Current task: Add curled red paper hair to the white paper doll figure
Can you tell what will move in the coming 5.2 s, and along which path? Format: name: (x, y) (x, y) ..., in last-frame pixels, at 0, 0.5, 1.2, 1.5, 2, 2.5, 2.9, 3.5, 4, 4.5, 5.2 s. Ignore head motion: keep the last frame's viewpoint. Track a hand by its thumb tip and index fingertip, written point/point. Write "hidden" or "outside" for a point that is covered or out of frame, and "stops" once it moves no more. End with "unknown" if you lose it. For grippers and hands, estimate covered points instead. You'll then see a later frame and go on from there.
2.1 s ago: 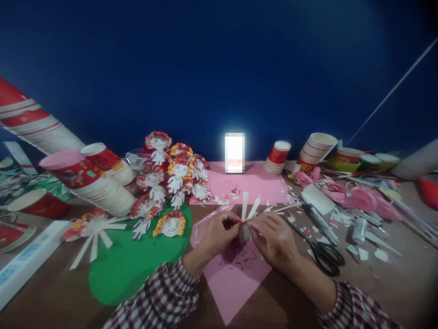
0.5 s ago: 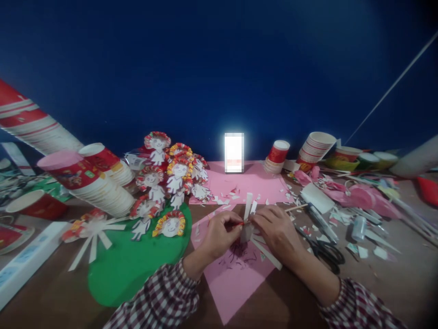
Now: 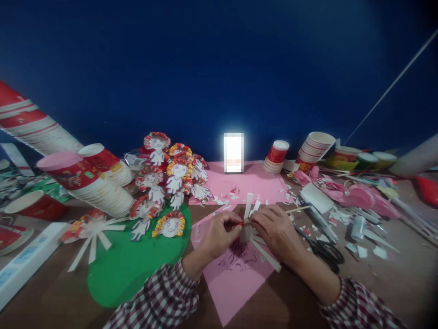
fringed red and white paper cup doll head: (246, 232) (246, 233) (247, 233) (247, 234) (247, 233) (247, 234) (244, 232) (241, 224) (239, 217) (239, 216) (243, 222)
thin wooden stick: (276, 214) (276, 214) (276, 214) (276, 215) (277, 214) (277, 216) (277, 213) (278, 227) (274, 246) stops
left hand: (239, 226)/(242, 222) (239, 227)/(242, 222) (239, 227)/(241, 223) (239, 227)/(242, 223) (240, 227)/(241, 223) (239, 229)/(242, 224) (238, 225)/(241, 223) (236, 218)/(235, 215) (232, 213)/(229, 210) (234, 215)/(230, 211) (231, 210)/(230, 206)
right hand: (254, 222)/(252, 223) (255, 224)/(252, 222) (252, 223)/(253, 223) (253, 226)/(253, 224) (253, 225)/(253, 224) (253, 226)/(253, 226) (257, 219)/(255, 217) (256, 226)/(257, 220) (247, 238)/(241, 228) (249, 237)/(241, 224) (257, 238)/(244, 230)

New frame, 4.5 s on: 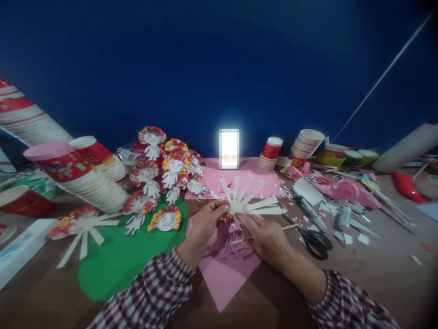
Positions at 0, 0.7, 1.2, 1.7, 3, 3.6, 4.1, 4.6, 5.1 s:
fringed red and white paper cup doll head: (235, 207) (239, 213) (239, 216) (244, 235) (247, 251) (246, 254) stops
thin wooden stick: (267, 233) (268, 231) (269, 233) (276, 222) (277, 214) stops
left hand: (230, 206)/(226, 203) (227, 202)/(227, 198) (224, 199)/(225, 194) unknown
right hand: (244, 227)/(237, 215) (253, 227)/(240, 220) (253, 235)/(250, 210) (253, 219)/(248, 215) (254, 217)/(245, 212) (251, 219)/(244, 209) (250, 218)/(242, 212) (252, 220)/(243, 217) (251, 219)/(244, 216)

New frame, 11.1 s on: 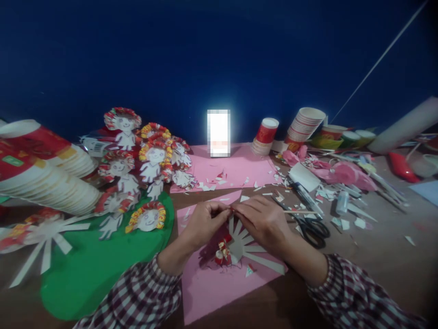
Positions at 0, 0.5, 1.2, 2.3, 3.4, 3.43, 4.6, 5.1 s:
fringed red and white paper cup doll head: (233, 248) (233, 245) (233, 243) (232, 241) (232, 239) (231, 239) (231, 236) (232, 235)

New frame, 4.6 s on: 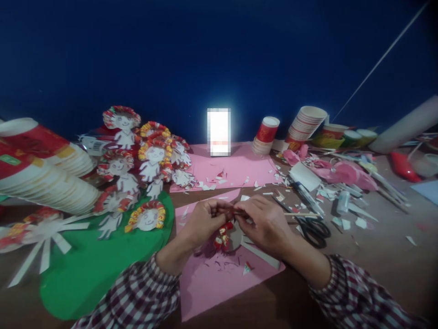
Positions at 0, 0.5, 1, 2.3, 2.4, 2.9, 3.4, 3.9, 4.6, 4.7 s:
fringed red and white paper cup doll head: (231, 236) (232, 234) (230, 233) (228, 229) (228, 229) (229, 229) (227, 225) (227, 224) stops
left hand: (235, 214)/(235, 208) (233, 209)/(236, 208) (233, 209)/(227, 227) (236, 214)/(235, 205) (236, 214)/(234, 205) (234, 212)/(233, 207) (231, 210)/(230, 203) (230, 209)/(227, 201) stops

